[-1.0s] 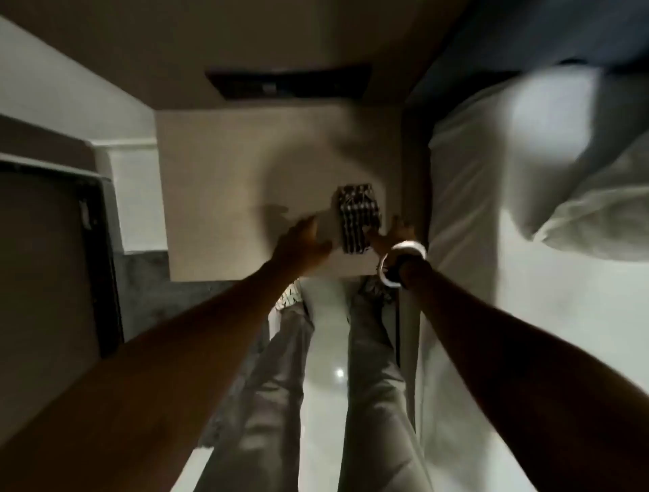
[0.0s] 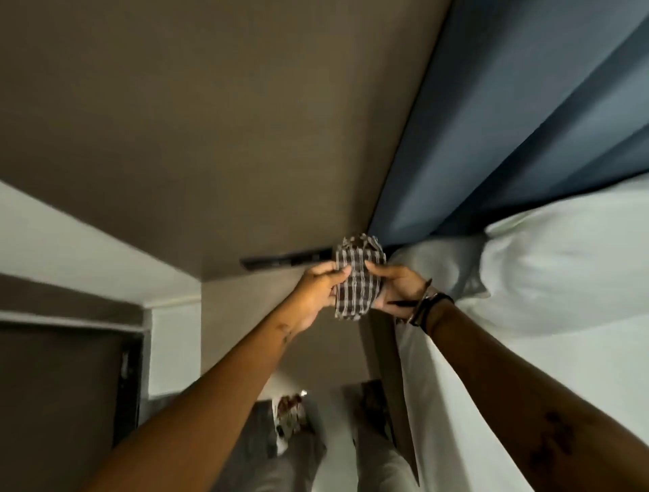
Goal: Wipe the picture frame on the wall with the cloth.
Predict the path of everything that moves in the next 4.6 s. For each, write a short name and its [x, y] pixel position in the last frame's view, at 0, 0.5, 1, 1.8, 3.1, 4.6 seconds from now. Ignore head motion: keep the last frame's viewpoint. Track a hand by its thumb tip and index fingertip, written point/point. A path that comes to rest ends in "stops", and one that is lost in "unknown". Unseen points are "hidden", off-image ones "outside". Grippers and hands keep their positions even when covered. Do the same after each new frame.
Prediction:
dark checkered cloth: [357, 278] outside hidden hidden hidden hidden
right hand: [360, 266]/[340, 264] outside unknown

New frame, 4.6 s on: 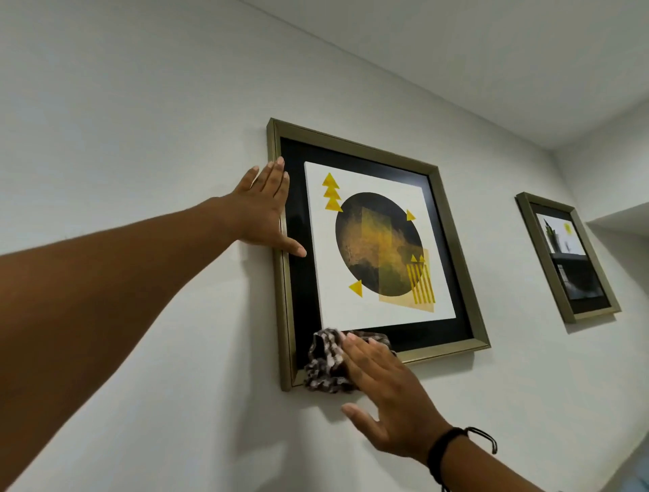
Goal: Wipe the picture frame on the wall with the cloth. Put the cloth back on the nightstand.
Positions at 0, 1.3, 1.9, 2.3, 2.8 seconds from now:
dark checkered cloth: [337, 360] [298, 280] [287, 244] outside hidden
left hand: [307, 249]/[285, 171] [307, 213]/[282, 174] [280, 245]/[278, 220] outside unknown
right hand: [340, 398]/[336, 344] [260, 299]/[300, 267] [269, 274]/[278, 255] outside unknown

